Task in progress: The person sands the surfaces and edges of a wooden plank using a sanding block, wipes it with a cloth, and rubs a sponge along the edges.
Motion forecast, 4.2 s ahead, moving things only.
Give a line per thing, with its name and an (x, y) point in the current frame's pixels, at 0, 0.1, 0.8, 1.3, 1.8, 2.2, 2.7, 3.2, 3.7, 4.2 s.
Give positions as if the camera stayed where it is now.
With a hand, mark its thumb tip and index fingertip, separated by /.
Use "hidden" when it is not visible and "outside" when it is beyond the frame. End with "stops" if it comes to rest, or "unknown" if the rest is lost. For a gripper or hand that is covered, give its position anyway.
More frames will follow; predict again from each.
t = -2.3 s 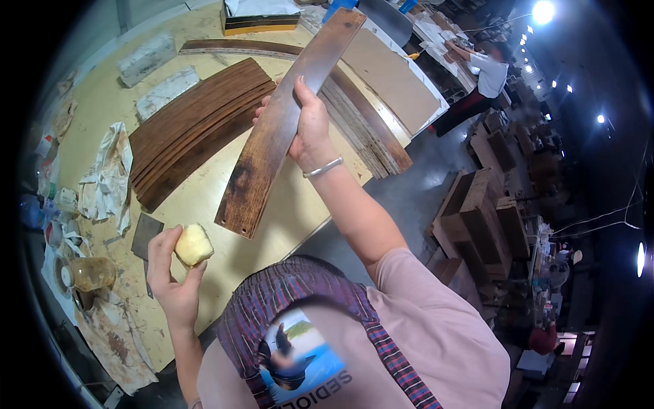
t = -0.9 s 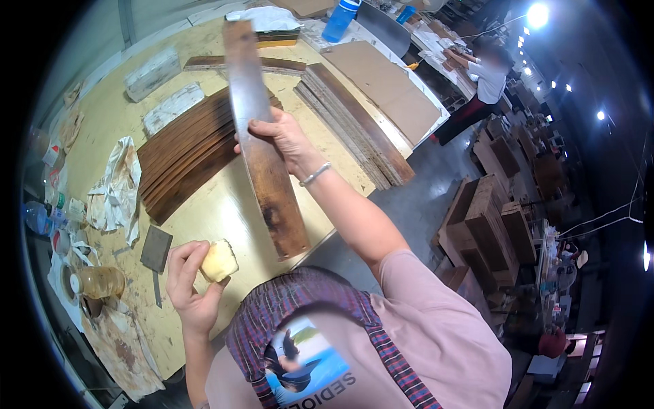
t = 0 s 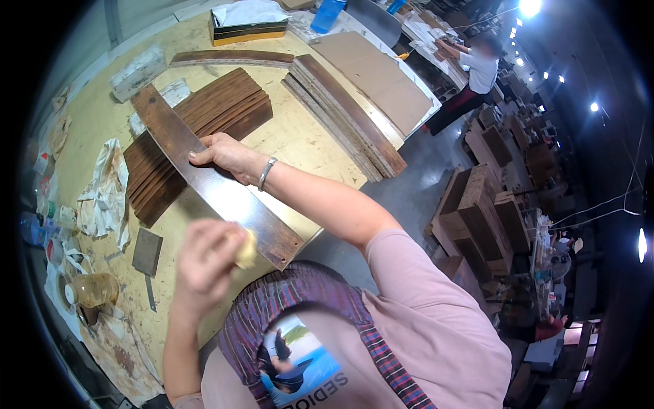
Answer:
dark brown wooden plank: (204, 179) (205, 179) (219, 218) (220, 184) (238, 225) (219, 188) (231, 126) (234, 145) (198, 172) (192, 176)
yellow sponge: (244, 248) (261, 257) (98, 201) (108, 181) (105, 179) (195, 197) (277, 266) (130, 336) stops
left hand: (229, 255)/(241, 233) (239, 262)/(253, 240) (100, 215)/(88, 190) (125, 191)/(104, 173) (107, 207)/(98, 172) (185, 216)/(184, 185) (266, 273)/(277, 256) (140, 335)/(124, 333) (131, 223)/(116, 215) (127, 214)/(126, 211)
right hand: (189, 158)/(186, 160) (189, 161)/(186, 163) (226, 220)/(216, 213) (227, 174)/(237, 208) (248, 235)/(265, 251) (218, 192)/(225, 214) (222, 106)/(218, 132) (234, 126)/(235, 151) (216, 174)/(218, 181) (208, 178)/(211, 184)

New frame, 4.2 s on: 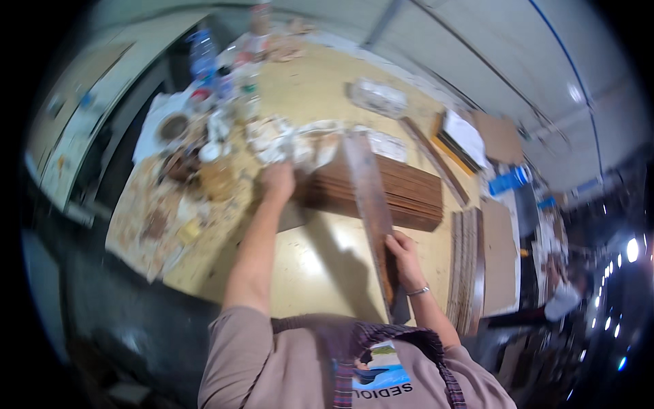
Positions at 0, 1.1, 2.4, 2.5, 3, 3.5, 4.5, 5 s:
dark brown wooden plank: (377, 223) (413, 221) (409, 257) (428, 245) (452, 239) (417, 256) (387, 236) (429, 230)
large stained white cloth: (310, 145) (363, 142) (426, 180) (449, 243) (440, 267) (436, 266) (376, 176) (455, 200)
left hand: (286, 173)/(286, 169) (333, 137)/(335, 121) (397, 168)/(417, 152) (411, 228)/(438, 223) (400, 260)/(427, 257) (400, 266)/(414, 257) (373, 151)/(370, 146) (430, 199)/(441, 188)
right hand: (387, 237)/(381, 240) (421, 220)/(412, 227) (413, 269)/(408, 273) (435, 251)/(430, 251) (460, 242)/(456, 244) (432, 252)/(422, 255) (381, 295)/(407, 271) (449, 240)/(430, 222)

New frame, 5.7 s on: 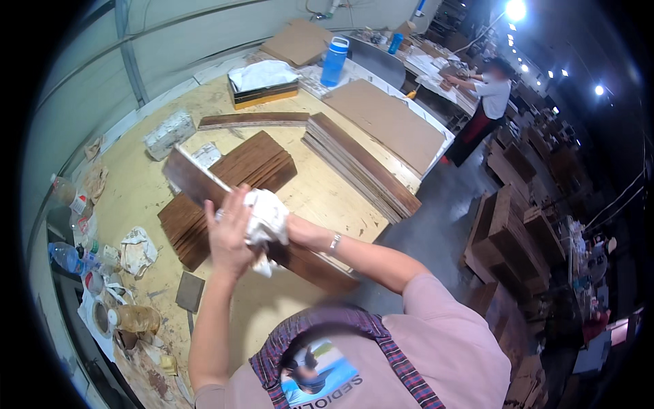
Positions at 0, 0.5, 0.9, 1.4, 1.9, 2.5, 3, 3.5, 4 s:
dark brown wooden plank: (257, 227) (275, 243) (286, 259) (285, 259) (282, 261) (275, 244) (259, 270) (273, 273) (274, 209)
yellow sponge: (169, 363) (169, 363) (169, 363) (169, 363) (169, 363) (169, 363) (174, 323) (171, 258) (268, 252)
large stained white cloth: (261, 225) (199, 250) (241, 270) (238, 274) (236, 278) (234, 286) stops
left hand: (252, 232)/(239, 197) (190, 221)/(192, 220) (242, 240)/(246, 240) (226, 237)/(235, 240) (219, 239)/(227, 250) (173, 336)/(163, 332) (188, 330)/(165, 322) (189, 263)/(166, 256) (264, 263)/(254, 239)
right hand: (269, 211)/(259, 235) (303, 237)/(290, 265) (307, 245)/(294, 273) (313, 249)/(302, 282) (314, 253)/(307, 281) (309, 260)/(304, 266) (293, 272)/(296, 276) (305, 278)/(310, 283) (278, 205)/(275, 215)

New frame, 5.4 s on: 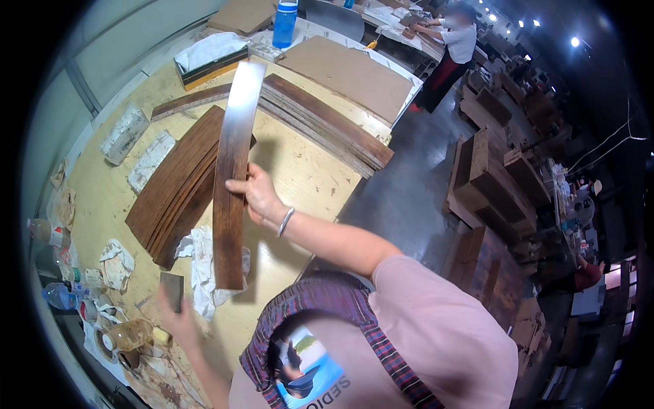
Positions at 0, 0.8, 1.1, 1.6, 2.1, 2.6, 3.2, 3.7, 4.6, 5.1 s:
dark brown wooden plank: (231, 176) (252, 161) (306, 104) (328, 113) stops
left hand: (191, 299)/(163, 284) (245, 274)/(229, 256) (239, 278)/(222, 264) (238, 277)/(222, 263) (198, 253)/(200, 237) (194, 315)/(215, 262) (246, 344)/(243, 287) (319, 249)/(295, 204) (316, 226)/(282, 190) (254, 306)/(220, 249)
right hand: (227, 182)/(230, 168) (255, 186)/(249, 182) (303, 135)/(308, 111) (314, 119)/(321, 104) (319, 213)/(317, 210) (359, 247)/(358, 246) (341, 240)/(338, 237) (308, 228)/(305, 227) stops

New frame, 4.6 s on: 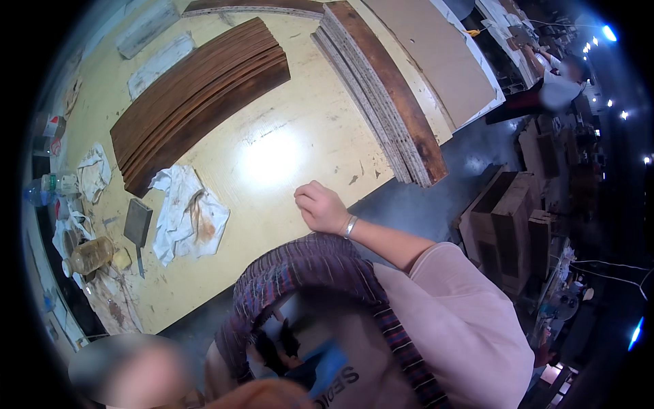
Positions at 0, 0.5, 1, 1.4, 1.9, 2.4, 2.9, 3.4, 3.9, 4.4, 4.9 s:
left hand: outside/(227, 367) outside/(144, 394) unknown

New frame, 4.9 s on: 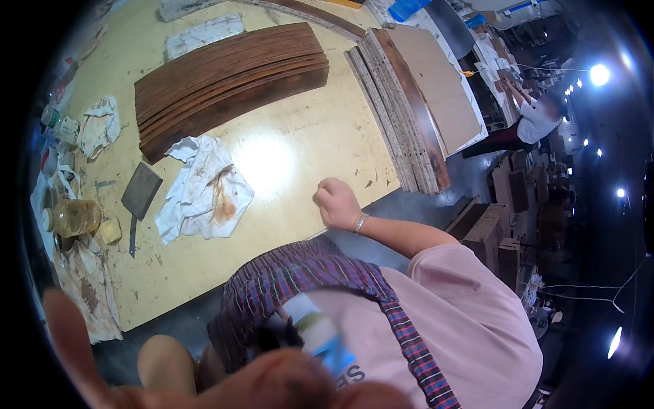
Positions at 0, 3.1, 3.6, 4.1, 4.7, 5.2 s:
left hand: outside/(261, 396) outside outside outside/(379, 403) outside/(324, 397) (298, 400)/(335, 339)

